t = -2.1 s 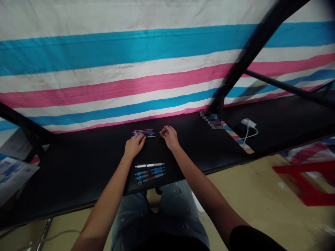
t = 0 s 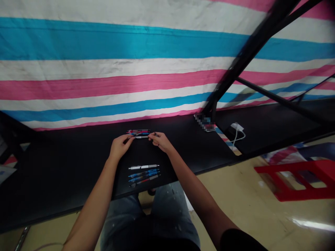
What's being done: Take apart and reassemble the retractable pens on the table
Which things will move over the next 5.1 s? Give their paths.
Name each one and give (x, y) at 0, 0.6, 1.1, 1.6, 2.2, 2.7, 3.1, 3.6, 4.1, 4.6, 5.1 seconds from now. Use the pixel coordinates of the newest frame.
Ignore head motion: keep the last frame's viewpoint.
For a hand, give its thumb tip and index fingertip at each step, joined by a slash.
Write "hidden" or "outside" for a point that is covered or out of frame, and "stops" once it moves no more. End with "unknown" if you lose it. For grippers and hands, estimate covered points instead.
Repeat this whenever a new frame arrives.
left hand: (133, 138)/(134, 137) (134, 139)/(134, 138) (135, 141)/(133, 143) (137, 142)/(135, 143) (136, 141)/(136, 140) (137, 142)/(137, 142) (139, 143)/(140, 144) stops

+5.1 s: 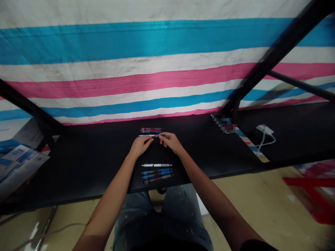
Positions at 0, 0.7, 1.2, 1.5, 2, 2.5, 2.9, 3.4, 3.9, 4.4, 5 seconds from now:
black retractable pen: (155, 137) (154, 134) (154, 134) (155, 133) (155, 134) (154, 136) (156, 139) (154, 138) (152, 136) (151, 135) (152, 131)
left hand: (153, 140)/(154, 141) (148, 137)/(150, 136) (150, 137)/(151, 135) (149, 137)/(151, 135) (150, 138)/(152, 135) (151, 139)/(152, 140) (153, 141)/(150, 144) (151, 140)/(149, 142) (148, 136)/(147, 136) (145, 132)/(147, 133) (145, 134)/(149, 132)
right hand: (160, 135)/(158, 136) (162, 134)/(161, 134) (163, 132)/(166, 131) (165, 131)/(167, 130) (164, 132)/(166, 131) (162, 135)/(163, 134) (158, 138)/(159, 138) (158, 138)/(157, 137) (158, 138)/(157, 138) (157, 140)/(157, 138) (161, 134)/(161, 134)

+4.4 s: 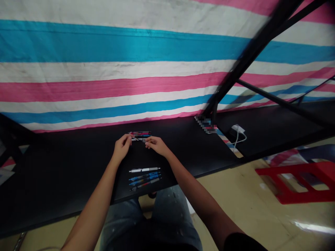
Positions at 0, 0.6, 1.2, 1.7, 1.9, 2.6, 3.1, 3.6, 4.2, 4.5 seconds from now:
left hand: (132, 137)/(134, 137) (132, 139)/(136, 137) (136, 139)/(134, 136) (135, 139)/(135, 137) (135, 140)/(136, 137) (135, 139)/(136, 137) (136, 142)/(138, 139) (140, 145)/(143, 143) stops
right hand: (145, 144)/(145, 142) (149, 138)/(148, 138) (150, 139)/(152, 137) (150, 139)/(153, 137) (150, 138)/(152, 137) (148, 139)/(150, 141) (148, 141)/(149, 140) (147, 142)/(148, 143) (147, 142)/(149, 143) (147, 142)/(150, 145)

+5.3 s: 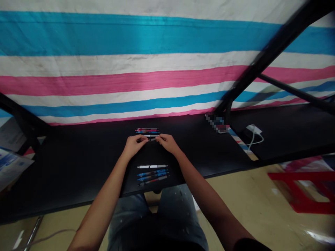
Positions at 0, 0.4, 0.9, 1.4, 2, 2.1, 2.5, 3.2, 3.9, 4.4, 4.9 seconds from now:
black retractable pen: (150, 139) (144, 137) (137, 136) (136, 136) (127, 134) (124, 133) (123, 133) (123, 133) (141, 137) (146, 136) (147, 138)
left hand: (147, 140)/(147, 139) (132, 127)/(139, 132) (128, 128)/(133, 133) (126, 127)/(132, 136) (118, 128)/(126, 135) (114, 128)/(123, 135) (114, 129)/(122, 133) (114, 131)/(121, 134) (130, 130)/(134, 135) (138, 134)/(136, 133) (139, 139)/(139, 138)
right hand: (156, 137)/(158, 143) (151, 141)/(153, 144) (151, 141)/(150, 140) (150, 142)/(149, 140) (153, 140)/(151, 137) (155, 138)/(153, 136) (156, 137)/(153, 134) (157, 135)/(156, 133) (150, 141)/(147, 138) (156, 138)/(153, 136) (157, 139)/(156, 138)

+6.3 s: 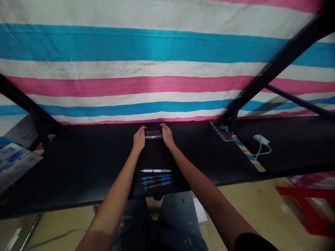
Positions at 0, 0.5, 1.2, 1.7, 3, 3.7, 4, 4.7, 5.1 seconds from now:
white retractable pen: (156, 171) (156, 170) (154, 147) stops
left hand: (143, 126)/(147, 128) (132, 126)/(140, 127) (155, 148)/(156, 144) (155, 146)/(156, 144) stops
right hand: (164, 123)/(160, 125) (164, 170)/(163, 168) (157, 146)/(157, 149) (160, 142)/(161, 141) (160, 144)/(161, 141) (159, 145)/(160, 144) (159, 144)/(160, 144) (159, 145)/(158, 145) (165, 139)/(165, 140)

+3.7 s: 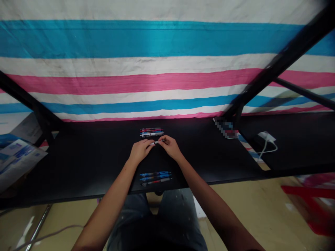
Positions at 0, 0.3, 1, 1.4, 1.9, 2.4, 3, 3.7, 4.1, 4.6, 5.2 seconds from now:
right hand: (158, 142)/(159, 142) (158, 142)/(159, 142) (158, 142)/(157, 142) (164, 136)/(164, 137) (163, 138)/(164, 138) (159, 141)/(159, 141) (169, 133)/(168, 135) (171, 135)/(170, 135) (164, 141)/(161, 140) (163, 141)/(160, 140) (166, 140)/(164, 140)

